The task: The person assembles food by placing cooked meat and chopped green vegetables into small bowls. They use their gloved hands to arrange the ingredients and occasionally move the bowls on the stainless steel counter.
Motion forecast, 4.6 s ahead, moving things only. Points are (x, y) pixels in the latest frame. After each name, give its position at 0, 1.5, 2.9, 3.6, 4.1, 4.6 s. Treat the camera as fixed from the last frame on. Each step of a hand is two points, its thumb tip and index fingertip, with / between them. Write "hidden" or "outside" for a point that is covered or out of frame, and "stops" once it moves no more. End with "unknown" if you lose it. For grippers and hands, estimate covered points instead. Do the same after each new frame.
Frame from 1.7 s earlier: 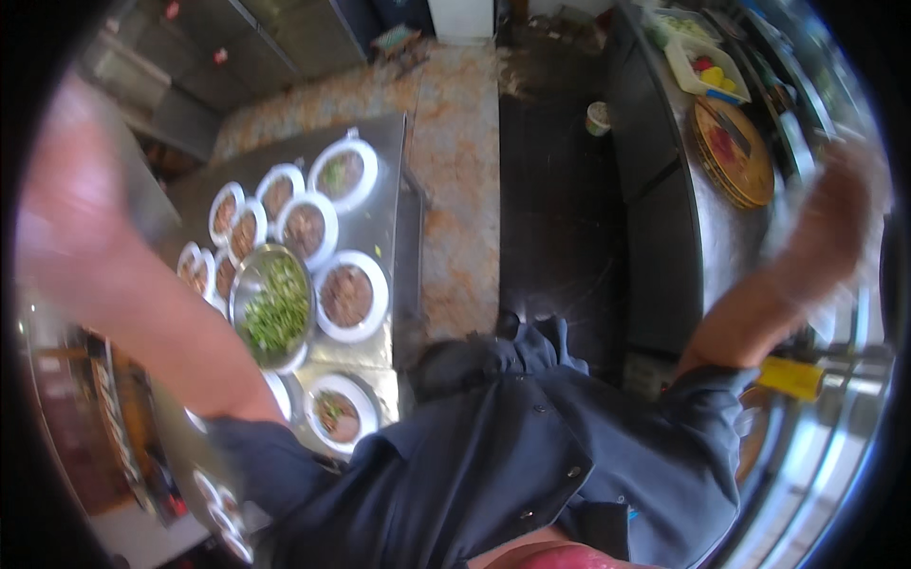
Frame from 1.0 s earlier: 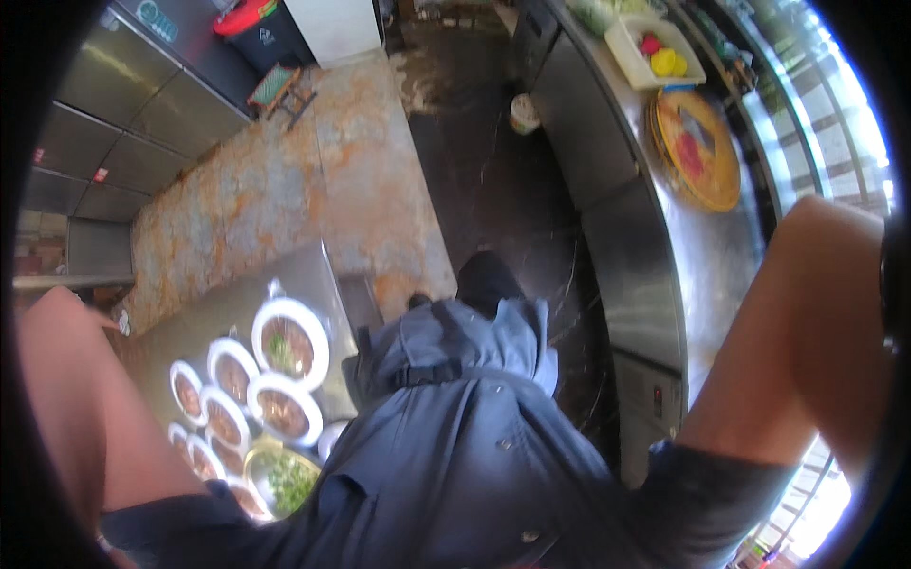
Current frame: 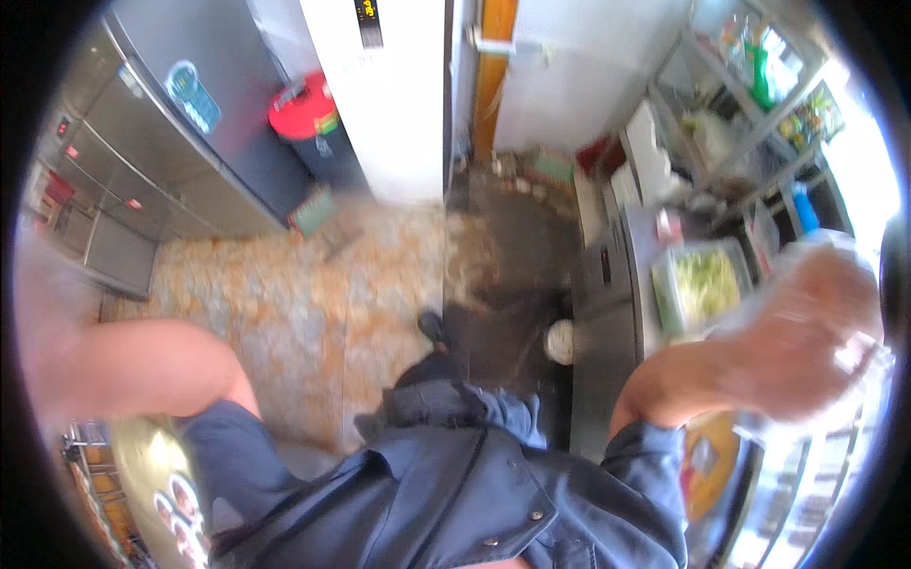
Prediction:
right hand: (841, 290)/(836, 216) outside outside outside outside outside

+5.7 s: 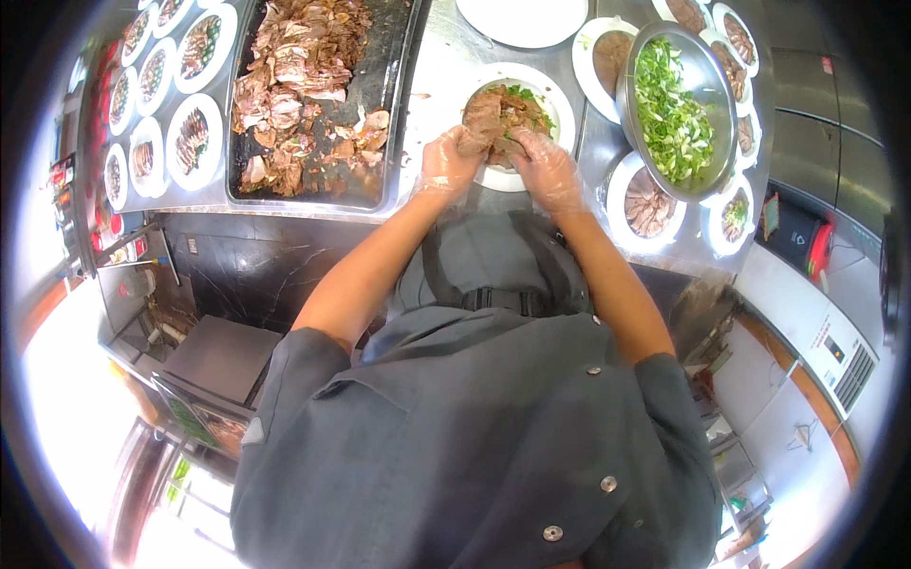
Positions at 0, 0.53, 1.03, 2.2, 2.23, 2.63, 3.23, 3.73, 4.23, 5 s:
small stack of cooked meat slices: (488, 135) (486, 138) (493, 127) (524, 140) (523, 140) (509, 153) (517, 145) (508, 150) stops
left hand: (487, 145)/(471, 141) (472, 141)/(457, 133) (481, 141)/(492, 123) (502, 151)/(506, 140) (501, 150)/(506, 141) (460, 164)/(447, 158) (503, 154)/(508, 142) (476, 153)/(440, 114) (464, 132)/(463, 118) (481, 149)/(480, 139)
right hand: (516, 155)/(517, 135) (506, 148)/(510, 131) (500, 143)/(506, 121) (528, 145)/(532, 122) (529, 145)/(531, 122) (523, 157)/(522, 148) (536, 151)/(532, 142) (533, 149)/(533, 142) (521, 151)/(531, 144) (560, 135)/(559, 127)

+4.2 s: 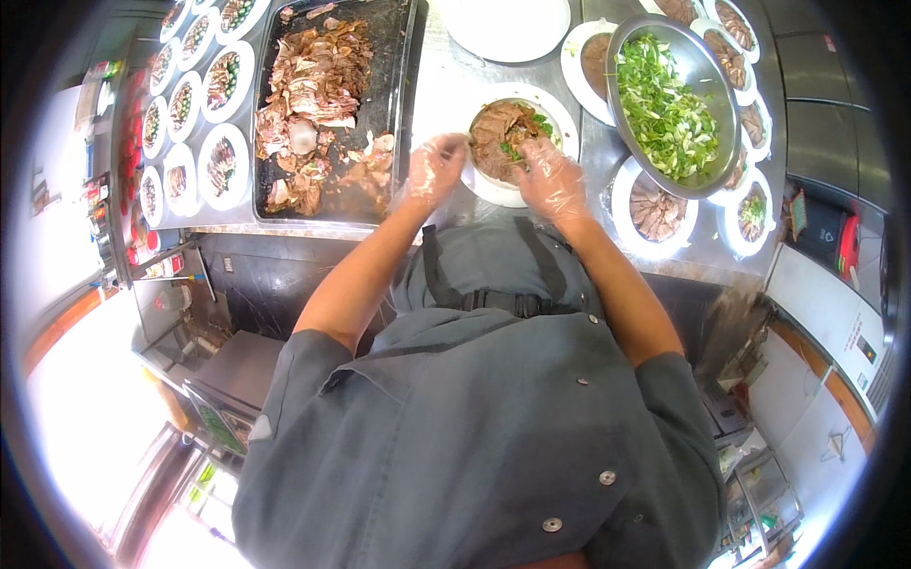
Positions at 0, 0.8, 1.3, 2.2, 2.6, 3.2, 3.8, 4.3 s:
bunch of brown cooked meat slices: hidden hidden (325, 125) (325, 125) (325, 131) (513, 90) (688, 130) (565, 228)
left hand: (464, 150)/(463, 136) (481, 164)/(479, 155) (342, 164)/(330, 154) (358, 143)/(338, 129) (355, 141)/(337, 130) (485, 125)/(480, 65) (522, 158)/(507, 63) (503, 165)/(514, 103)
right hand: (518, 163)/(528, 155) (551, 142)/(551, 135) (661, 142)/(664, 131) (534, 164)/(523, 147) (521, 157)/(514, 150) (492, 116)/(507, 59) (555, 125)/(564, 91) (550, 139)/(579, 72)

